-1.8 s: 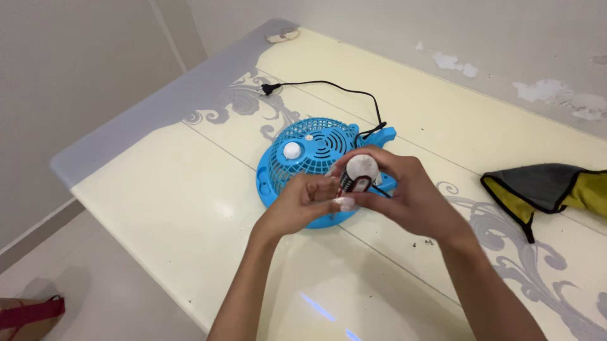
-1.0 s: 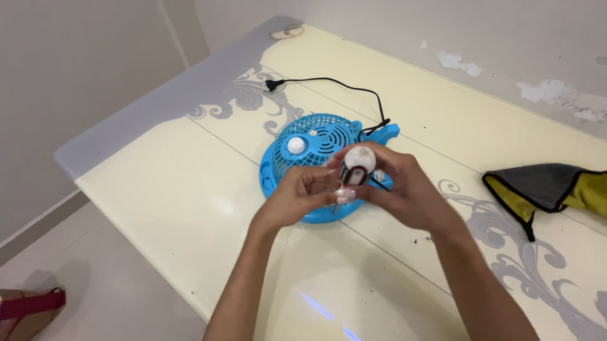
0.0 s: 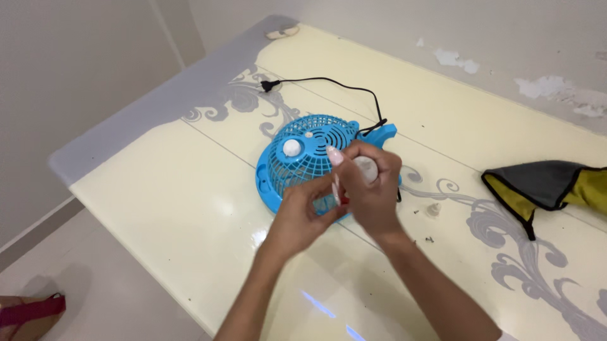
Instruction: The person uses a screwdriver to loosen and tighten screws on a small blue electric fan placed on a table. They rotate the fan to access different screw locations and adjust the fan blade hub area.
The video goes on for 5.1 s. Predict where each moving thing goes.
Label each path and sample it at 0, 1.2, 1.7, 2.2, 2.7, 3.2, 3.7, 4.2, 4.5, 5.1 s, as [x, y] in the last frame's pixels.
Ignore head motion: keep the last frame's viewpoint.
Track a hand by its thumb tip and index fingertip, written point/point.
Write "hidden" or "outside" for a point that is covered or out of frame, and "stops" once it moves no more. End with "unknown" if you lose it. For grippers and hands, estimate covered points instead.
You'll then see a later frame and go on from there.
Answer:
small blue electric fan: [314, 168] [314, 168] [314, 168] [314, 168] [314, 168] [314, 168] [314, 168] [318, 164] [317, 156] [308, 165]
stars-and-stripes screwdriver: [353, 184] [353, 183] [355, 183] [353, 176] [345, 171] [349, 170] [395, 136] [370, 112] [378, 127] [370, 179]
left hand: [347, 210]/[347, 182] [348, 201]/[337, 188] [342, 208]/[328, 182] [342, 199]/[344, 184] [341, 198]/[343, 181] [340, 198]/[340, 176] [324, 180]/[329, 163] [345, 198]/[318, 163] [324, 171]/[302, 143] [298, 161]/[286, 135]
right hand: [334, 154]/[341, 179] [330, 169]/[339, 171] [333, 152]/[343, 168] [340, 194]/[344, 163] [349, 191]/[344, 158] [336, 189]/[337, 163] [377, 142]/[386, 138] [357, 102]/[354, 113] [363, 114]/[363, 126] [360, 158]/[351, 165]

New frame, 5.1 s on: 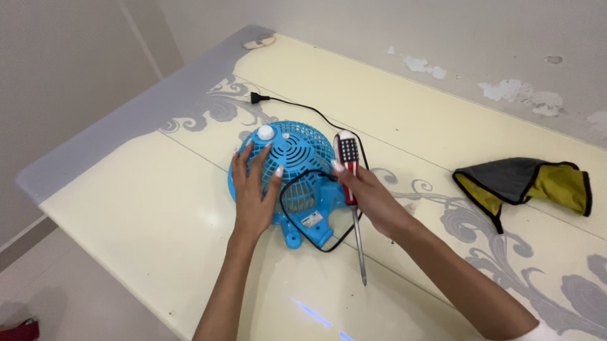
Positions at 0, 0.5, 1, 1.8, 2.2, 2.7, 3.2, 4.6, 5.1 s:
stars-and-stripes screwdriver: [351, 188] [388, 185] [411, 141] [420, 125] [487, 178] [478, 189] [494, 182] [407, 183] [390, 184]
small dark screw: [408, 236] [408, 236] [408, 236] [408, 236] [408, 236] [408, 236] [408, 231] [315, 243] [313, 244]
left hand: [280, 171]/[267, 146] [334, 203]/[332, 189] [361, 158]/[340, 118] [348, 201]/[359, 180] [379, 232]/[389, 218] [375, 239]/[380, 224] [397, 245]/[394, 219] [318, 245]/[316, 234] [315, 246]/[313, 234]
right hand: [341, 167]/[333, 174] [381, 163]/[369, 168] [386, 145]/[390, 147] [407, 115]/[424, 114] [468, 164]/[465, 186] [462, 175]/[459, 197] [486, 162]/[475, 185] [403, 159]/[397, 174] [361, 177]/[367, 184]

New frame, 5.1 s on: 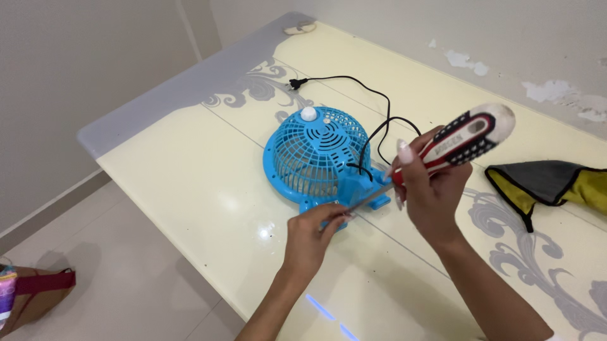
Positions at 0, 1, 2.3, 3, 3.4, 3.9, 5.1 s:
stars-and-stripes screwdriver: [427, 161] [382, 158] [360, 161] [344, 160] [338, 165] [321, 167] [326, 158]
small dark screw: [347, 212] [318, 205] [317, 206] hidden hidden hidden hidden
left hand: [345, 218]/[344, 208] [320, 212]/[314, 187] [322, 214]/[311, 185] [289, 196]/[289, 182] [287, 192]/[286, 172] [318, 186]/[314, 176] [326, 182]/[315, 165]
right hand: [403, 148]/[407, 156] [353, 143]/[361, 152] [331, 153]/[340, 164] [320, 153]/[328, 167] [312, 161]/[323, 176] [292, 174]/[319, 152] [313, 174]/[346, 140]

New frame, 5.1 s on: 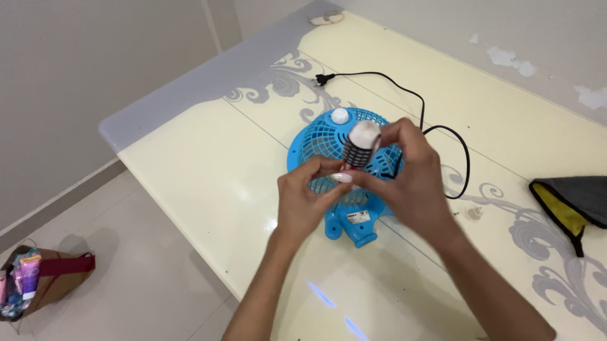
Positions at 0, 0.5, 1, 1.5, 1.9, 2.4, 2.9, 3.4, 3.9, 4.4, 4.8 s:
stars-and-stripes screwdriver: [354, 158] [351, 166] [353, 168] [353, 168] [350, 166] [351, 166] [350, 167] [347, 163] [350, 161] [348, 162] [343, 165]
left hand: [351, 183]/[340, 164] [357, 195]/[337, 163] [355, 197]/[342, 163] [355, 201]/[341, 159] [345, 190]/[337, 151] [350, 186]/[336, 150] [351, 189]/[334, 157] [348, 187]/[336, 175] [345, 193]/[338, 172] [351, 192]/[337, 165] [342, 192]/[348, 162]
right hand: [341, 175]/[378, 141] [334, 171]/[377, 138] [340, 180]/[367, 137] [340, 182]/[359, 136] [356, 180]/[348, 134] [352, 180]/[365, 118] [338, 178]/[371, 135] [323, 164]/[365, 141] [329, 167]/[368, 136] [329, 168]/[370, 139] [347, 176]/[341, 138]

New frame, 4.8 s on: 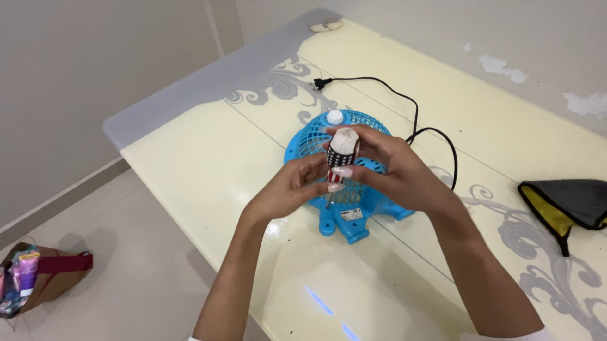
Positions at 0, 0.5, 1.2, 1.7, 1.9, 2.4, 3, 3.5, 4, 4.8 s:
stars-and-stripes screwdriver: [339, 164] [338, 163] [341, 159] [340, 160] [342, 160] [341, 160] [346, 161] [347, 160] [344, 163] [408, 113]
left hand: [338, 191]/[344, 161] [336, 181]/[334, 163] [337, 181]/[342, 161] [346, 182]/[335, 167] [341, 182]/[341, 168] [340, 182]/[333, 166] [317, 195]/[330, 146] [319, 195]/[328, 147] [319, 194]/[329, 145] [359, 200]/[361, 154]
right hand: [341, 173]/[336, 137] [325, 177]/[347, 123] [340, 170]/[338, 127] [321, 166]/[356, 127] [337, 173]/[335, 129] [321, 165]/[358, 136] [333, 176]/[351, 143] [332, 176]/[345, 141] [334, 181]/[346, 153] [391, 125]/[384, 135]

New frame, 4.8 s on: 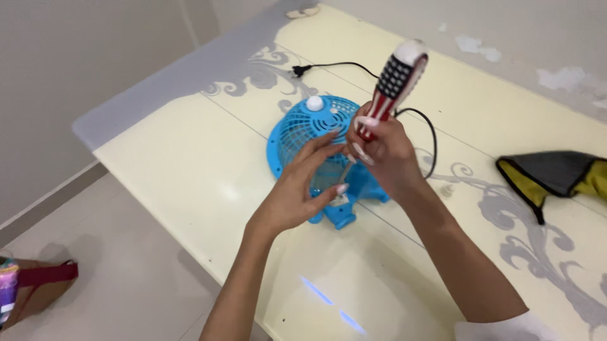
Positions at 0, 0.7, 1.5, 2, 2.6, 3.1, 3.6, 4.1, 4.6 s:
stars-and-stripes screwdriver: [384, 102] [512, 146] [499, 140] [493, 140] [470, 130] [424, 134] [427, 130] [419, 127] [353, 152]
small dark screw: [431, 196] [431, 196] [431, 196] [429, 182] [385, 193] [332, 200] [329, 199] [325, 200] hidden
left hand: [341, 193]/[341, 146] [417, 186]/[432, 167] [415, 202]/[422, 174] [414, 204]/[419, 174] [378, 200]/[381, 195] [338, 201]/[341, 191] [336, 198]/[342, 189] [339, 204]/[338, 182] [296, 179]/[301, 159]
right hand: [368, 116]/[362, 126] [489, 152]/[486, 152] [478, 145]/[473, 147] [472, 144]/[469, 146] [454, 136]/[442, 140] [411, 135]/[398, 140] [414, 129]/[399, 135] [401, 131]/[391, 137] [332, 172]/[339, 169]

